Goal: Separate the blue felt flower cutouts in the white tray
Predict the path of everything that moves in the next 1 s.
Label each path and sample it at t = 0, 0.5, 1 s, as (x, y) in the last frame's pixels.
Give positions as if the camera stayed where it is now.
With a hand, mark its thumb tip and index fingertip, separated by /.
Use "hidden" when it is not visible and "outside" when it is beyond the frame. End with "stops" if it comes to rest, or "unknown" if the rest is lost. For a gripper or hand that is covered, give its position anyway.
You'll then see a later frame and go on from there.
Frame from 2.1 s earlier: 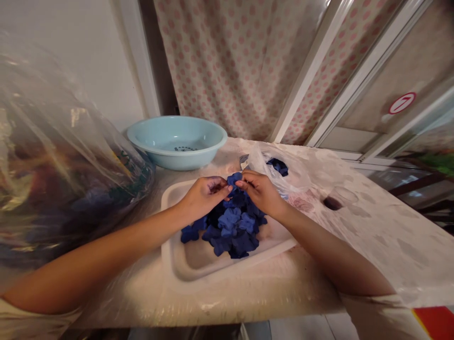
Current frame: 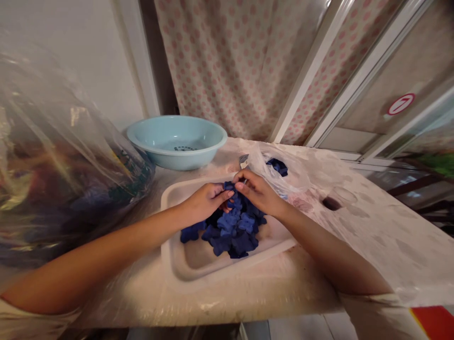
right hand: (237, 183)/(239, 187) (245, 170)/(250, 183) (241, 174)/(245, 181)

